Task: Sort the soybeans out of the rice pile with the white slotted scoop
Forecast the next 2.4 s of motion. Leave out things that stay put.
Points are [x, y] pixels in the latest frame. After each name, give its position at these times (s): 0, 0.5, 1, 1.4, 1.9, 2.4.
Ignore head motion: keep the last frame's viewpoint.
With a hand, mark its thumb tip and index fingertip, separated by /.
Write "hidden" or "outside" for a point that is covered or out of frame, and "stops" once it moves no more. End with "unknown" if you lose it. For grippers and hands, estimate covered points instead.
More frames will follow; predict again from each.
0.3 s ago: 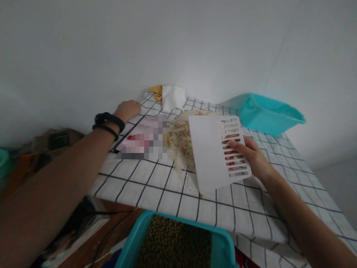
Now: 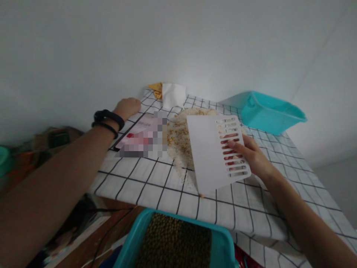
white slotted scoop: [218, 150] [216, 158] [234, 168] [220, 193] [235, 128] [241, 122]
right hand: [225, 143]/[222, 143] [225, 156]/[221, 156] [242, 179]/[244, 174] [234, 190]/[231, 183] [249, 126]/[243, 129] [253, 129]/[249, 133]

